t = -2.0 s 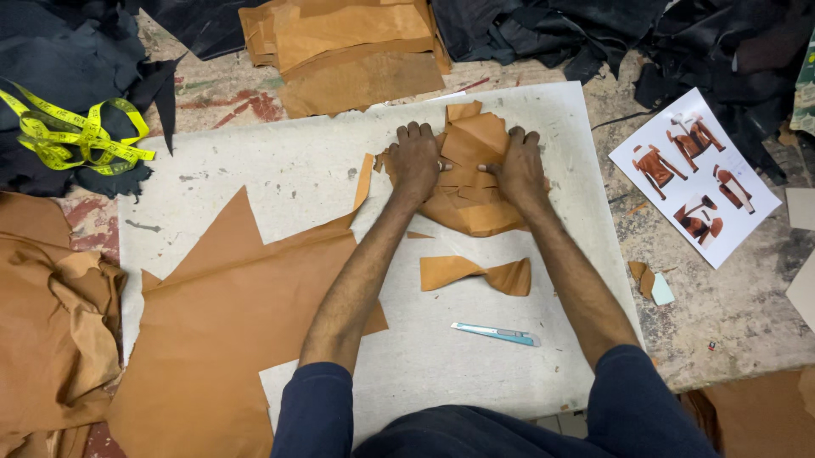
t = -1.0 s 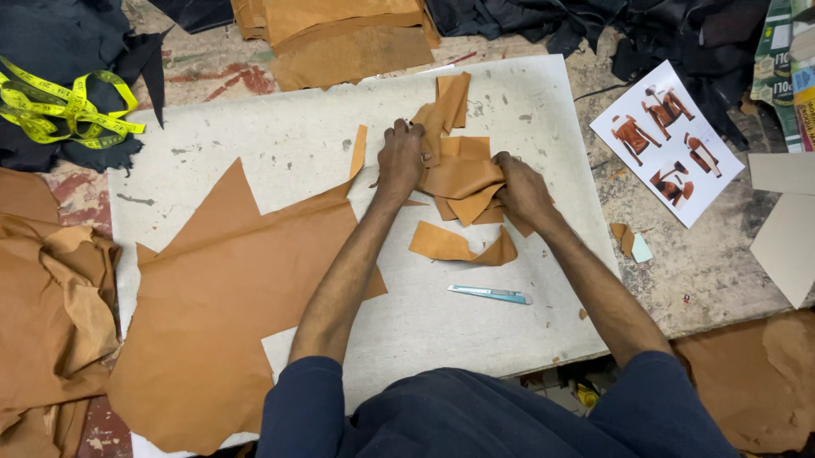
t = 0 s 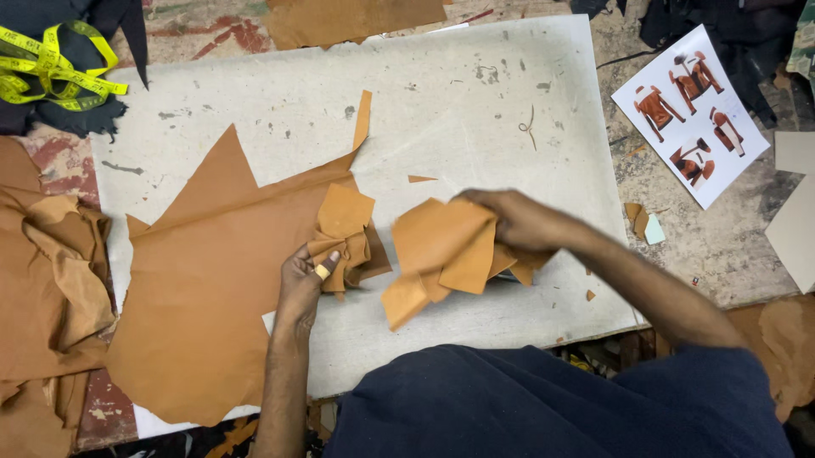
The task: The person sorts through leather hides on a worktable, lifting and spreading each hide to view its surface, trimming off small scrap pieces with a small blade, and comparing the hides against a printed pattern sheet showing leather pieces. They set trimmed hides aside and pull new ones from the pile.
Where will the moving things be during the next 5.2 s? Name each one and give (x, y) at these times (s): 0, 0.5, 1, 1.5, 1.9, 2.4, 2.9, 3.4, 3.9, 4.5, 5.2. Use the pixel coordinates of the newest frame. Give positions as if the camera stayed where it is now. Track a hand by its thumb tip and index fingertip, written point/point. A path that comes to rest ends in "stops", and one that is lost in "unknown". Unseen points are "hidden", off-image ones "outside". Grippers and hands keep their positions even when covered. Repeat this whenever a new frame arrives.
bunch of small tan leather pieces: (448, 244) (472, 236) (460, 231) (463, 209) (430, 261) (436, 277) (429, 300) (425, 267) outside outside outside
light blue utility knife: (501, 281) (501, 281) (501, 281) (501, 281) (501, 281) (501, 281) (501, 281) (501, 281) (467, 286) (556, 217) (572, 233)
tan hide with cut-out edges: (227, 270) (227, 270) (227, 270) (227, 270) (227, 270) (227, 270) (227, 270) (227, 270) (227, 270) (227, 270) (253, 242)
left hand: (339, 251)/(339, 237) (370, 267)/(367, 254) (393, 303)/(375, 273) (415, 298)/(400, 264) (401, 286)/(407, 262) (426, 290)/(420, 270) (424, 296)/(424, 283) (422, 251)/(415, 238) outside (311, 54)/outside (169, 349)/(153, 352)
right hand: (480, 224)/(457, 197) (479, 222)/(470, 209) (488, 250)/(489, 216) (471, 207)/(465, 184) (429, 259)/(429, 230) (445, 261)/(456, 234) (486, 233)/(491, 225) (454, 321)/(448, 293) (479, 302)/(478, 284) (552, 231)/(558, 215) (405, 299)/(395, 282)

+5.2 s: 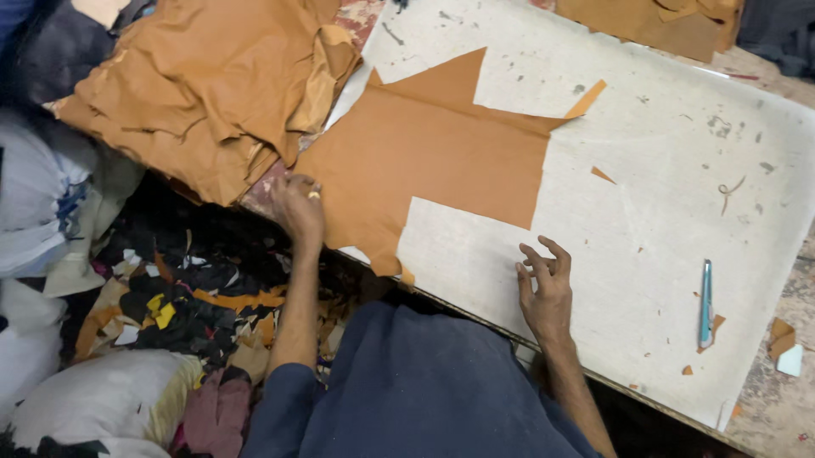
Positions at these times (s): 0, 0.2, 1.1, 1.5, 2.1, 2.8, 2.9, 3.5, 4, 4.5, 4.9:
tan hide with cut-out edges: (427, 153) (430, 154) (329, 88) (240, 48) (187, 37) hidden hidden hidden hidden hidden hidden
stack of crumpled tan hides: (210, 87) (210, 87) (210, 87) (210, 87) (229, 106) (247, 159) (323, 133) outside outside outside outside
left hand: (315, 190)/(307, 183) (332, 175)/(321, 161) outside/(238, 1) (273, 171)/(237, 110) (293, 157)/(242, 113) (241, 187)/(201, 154) unknown
right hand: (520, 269)/(523, 250) (465, 283)/(466, 264) (358, 225)/(379, 191) (327, 203)/(343, 190) (240, 72)/(221, 46) (302, 204)/(302, 163) (364, 239)/(359, 192) outside outside outside outside

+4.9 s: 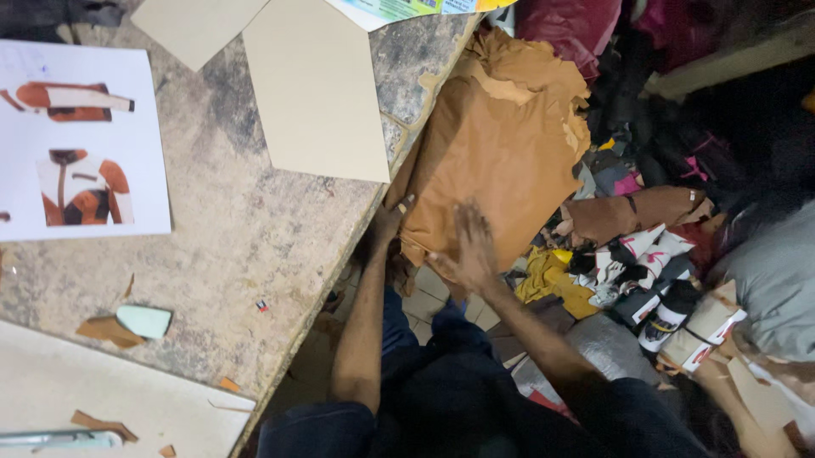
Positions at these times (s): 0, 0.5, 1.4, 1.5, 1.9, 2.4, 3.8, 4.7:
stack of crumpled tan hides: (499, 153) (491, 159) (516, 127) (521, 118) (521, 95) (519, 105) (510, 119) (501, 108)
folded bundle of brown hides: hidden hidden (421, 226) (425, 222) (429, 237) (427, 212) outside outside
left hand: (418, 185)/(384, 169) (393, 173)/(391, 179) (448, 247)/(419, 262) (449, 242)/(421, 261) (504, 219)/(456, 232) (445, 231)/(421, 238) outside outside
right hand: (428, 246)/(458, 194) (448, 223)/(450, 179) (520, 141)/(505, 140) (524, 135)/(512, 134) (531, 117)/(523, 123) (527, 126)/(518, 131) (478, 202)/(474, 151) outside/(350, 429)

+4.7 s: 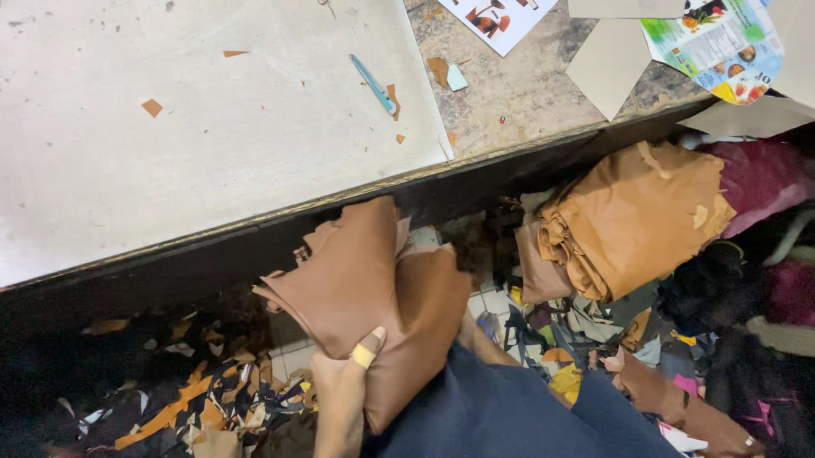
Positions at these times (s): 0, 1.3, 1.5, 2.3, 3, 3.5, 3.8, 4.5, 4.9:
folded bundle of brown hides: (369, 305) (164, 112) (169, 109) (164, 150) (158, 156) stops
printed jacket pattern sheet: (497, 18) (497, 18) outside (195, 61) (202, 70) (174, 67) (169, 65) (162, 48) (154, 45)
left hand: (377, 338)/(359, 322) (220, 194)/(216, 224) (219, 192)/(213, 215) (266, 207)/(220, 225) (184, 235)/(167, 236) (191, 226)/(189, 223) (238, 287)/(248, 268) (234, 267)/(250, 248) (233, 269)/(249, 277)
right hand: (432, 293)/(420, 285) (452, 42)/(447, 18) (495, 57)/(495, 30) (238, 172)/(222, 134) (288, 133)/(293, 106) (262, 125)/(252, 88) (262, 127)/(251, 89) (267, 105)/(249, 50) (264, 104)/(245, 51)

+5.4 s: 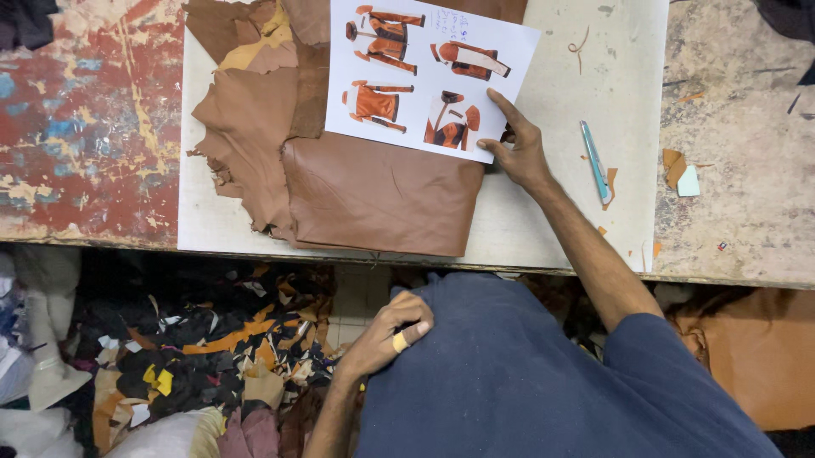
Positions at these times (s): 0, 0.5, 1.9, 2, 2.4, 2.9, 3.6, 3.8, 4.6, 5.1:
folded bundle of brown hides: (350, 159) (375, 127) (469, 136) (466, 138) (457, 157) (470, 151) (476, 153) (462, 162) (466, 142) (470, 148)
printed jacket pattern sheet: (430, 79) (634, 28) (702, 76) stops
left hand: (430, 328)/(424, 330) (352, 243)/(342, 239) (613, 269)/(661, 241) (619, 291)/(658, 259) (379, 248)/(340, 244) (423, 235)/(389, 217) (398, 273)/(403, 260) (425, 258)/(424, 223) (346, 187)/(361, 175) (349, 210)/(331, 201)
right hand: (477, 145)/(492, 89) (620, 90)/(680, 53) (676, 202)/(620, 199) (680, 202)/(629, 193) (640, 236)/(644, 219) (641, 283)/(637, 257) (711, 207)/(704, 197) (612, 141)/(605, 137) (566, 211)/(609, 191) (567, 221)/(606, 201)

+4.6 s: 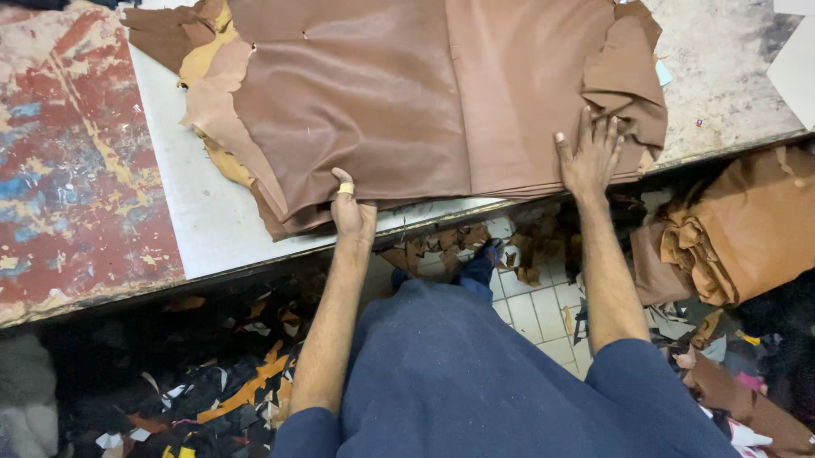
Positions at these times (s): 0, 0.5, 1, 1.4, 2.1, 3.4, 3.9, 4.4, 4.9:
folded bundle of brown hides: (439, 95) (445, 98) (444, 86) (441, 79) (436, 81) (437, 73) (439, 93) (455, 93) (454, 102)
printed jacket pattern sheet: outside outside outside outside outside outside (415, 103) (398, 89) (374, 85)
left hand: (337, 169)/(347, 155) (346, 192)/(323, 191) (341, 199)/(319, 189) (320, 197)/(308, 190) (290, 192)/(303, 185) (317, 203)/(306, 191) (299, 216)/(261, 189) stops
right hand: (552, 131)/(584, 102) (556, 141)/(584, 112) (611, 100)/(615, 83) outside outside outside (474, 110)/(472, 92) (462, 95)/(462, 72) (430, 55)/(419, 26)

